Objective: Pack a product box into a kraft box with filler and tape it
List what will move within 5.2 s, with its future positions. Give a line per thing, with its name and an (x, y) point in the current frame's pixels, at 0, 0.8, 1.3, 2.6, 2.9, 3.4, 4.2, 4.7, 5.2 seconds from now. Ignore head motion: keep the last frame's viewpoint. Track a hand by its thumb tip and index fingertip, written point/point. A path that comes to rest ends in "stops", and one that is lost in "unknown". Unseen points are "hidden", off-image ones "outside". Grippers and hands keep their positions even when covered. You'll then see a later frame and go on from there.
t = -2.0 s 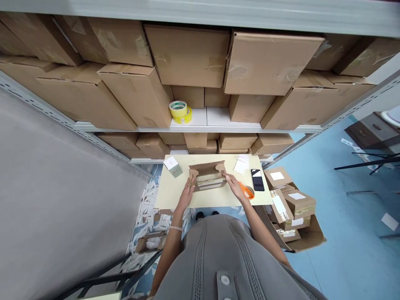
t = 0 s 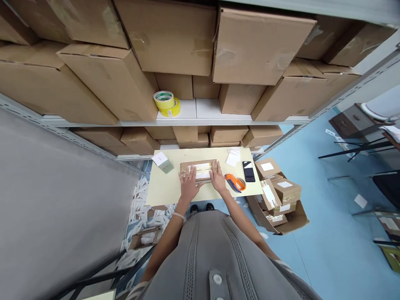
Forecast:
orange and blue tape dispenser: (235, 182) (235, 182) (235, 182) (235, 182) (238, 182) (235, 180) (211, 164) stops
left hand: (202, 181)/(196, 167) (192, 181)/(196, 168) (193, 181)/(195, 167) (193, 182)/(194, 169) (195, 182)/(197, 169) (195, 182)/(198, 169) (194, 169)/(198, 166) (199, 164)/(199, 164) (200, 165)/(201, 164)
right hand: (211, 172)/(213, 161) (211, 172)/(213, 162) (211, 172)/(213, 161) (212, 173)/(212, 162) (227, 177)/(226, 171) (233, 183)/(236, 182) (213, 152)/(222, 162) stops

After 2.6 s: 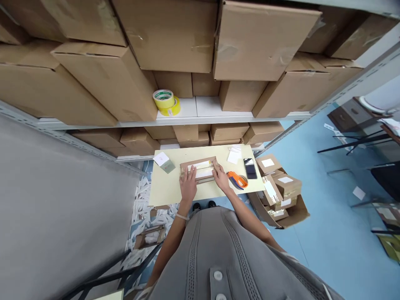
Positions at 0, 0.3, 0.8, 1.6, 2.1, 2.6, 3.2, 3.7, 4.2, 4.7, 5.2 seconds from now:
small kraft cardboard box: (199, 170) (203, 171) (203, 170) (203, 173) (203, 174) stops
orange and blue tape dispenser: (237, 180) (241, 179) (237, 177) (213, 162) (213, 163) (213, 165) (211, 166) (204, 167) stops
left hand: (196, 181)/(196, 168) (199, 180)/(200, 167) (199, 180)/(201, 167) (197, 168)/(201, 164) (202, 163)/(202, 163) (203, 163)/(204, 163) (194, 165)/(192, 165) (184, 169)/(183, 172) (186, 170)/(186, 172) (200, 183)/(194, 166) (195, 182)/(197, 163)
right hand: (214, 171)/(214, 161) (230, 174)/(229, 168) (236, 181)/(238, 179) (216, 151)/(225, 160) (216, 152)/(224, 161) (217, 153)/(225, 163) (214, 156)/(221, 166) (208, 157)/(214, 166) stops

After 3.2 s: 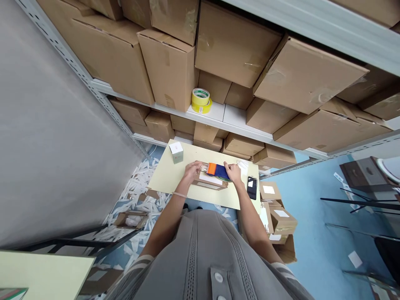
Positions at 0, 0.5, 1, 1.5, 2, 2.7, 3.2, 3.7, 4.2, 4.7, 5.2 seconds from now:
orange and blue tape dispenser: (218, 171) (211, 170) (211, 171) (212, 170) (215, 171) (240, 182) (233, 179) (237, 189) (234, 190) (236, 193) (236, 193)
left hand: (203, 164)/(201, 164) (192, 165)/(190, 167) (194, 166)/(192, 169) (203, 183)/(203, 165) (197, 180)/(206, 164) (196, 182)/(201, 167) (195, 183)/(201, 167) (196, 183)/(200, 167) (201, 184)/(199, 164) (203, 173)/(190, 167) (198, 170)/(193, 169)
right hand: (224, 162)/(228, 174) (218, 162)/(221, 172) (219, 162)/(221, 172) (219, 162)/(220, 172) (221, 163)/(223, 171) (245, 175)/(248, 181) (235, 172)/(237, 176) (243, 186)/(243, 194) (233, 191)/(237, 192) (216, 175)/(226, 174) (219, 176)/(221, 178)

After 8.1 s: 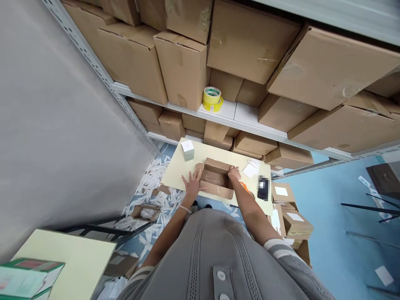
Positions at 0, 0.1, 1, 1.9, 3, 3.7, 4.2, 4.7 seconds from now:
small kraft cardboard box: (216, 178) (217, 178) (181, 210) outside outside outside outside outside
left hand: (207, 184)/(201, 170) (207, 185)/(201, 171) (178, 233)/(155, 218) outside outside outside outside unknown
right hand: (233, 166)/(236, 168) (231, 167)/(237, 166) (185, 194)/(183, 183) outside/(38, 297) outside outside outside outside

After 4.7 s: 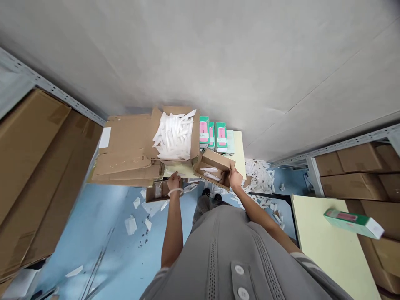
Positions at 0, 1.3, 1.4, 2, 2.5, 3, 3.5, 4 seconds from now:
white filler strips: hidden (161, 145) (160, 145) (215, 168) (215, 163) (214, 169) hidden hidden

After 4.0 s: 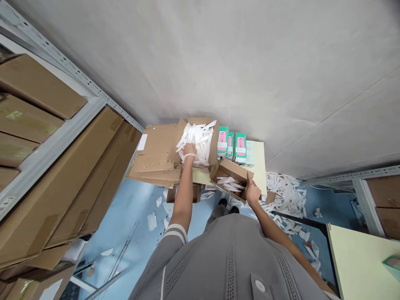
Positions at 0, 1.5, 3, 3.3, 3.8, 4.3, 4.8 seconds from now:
small kraft cardboard box: (232, 179) (231, 182) (233, 181) (233, 181) (230, 184) (257, 200) (341, 293)
white filler strips: (189, 145) (229, 184) (231, 180) (234, 182) (229, 183) (256, 198) (341, 290)
left hand: (193, 145)/(195, 147) (232, 185)/(229, 181) (229, 177)/(229, 177) (229, 181)/(229, 181) (217, 188)/(218, 178) (245, 205)/(246, 183) (315, 279)/(326, 253)
right hand: (249, 185)/(251, 173) (249, 184)/(250, 172) (249, 184)/(249, 172) (249, 185)/(249, 172) (250, 188)/(250, 175) (281, 219)/(287, 203) outside

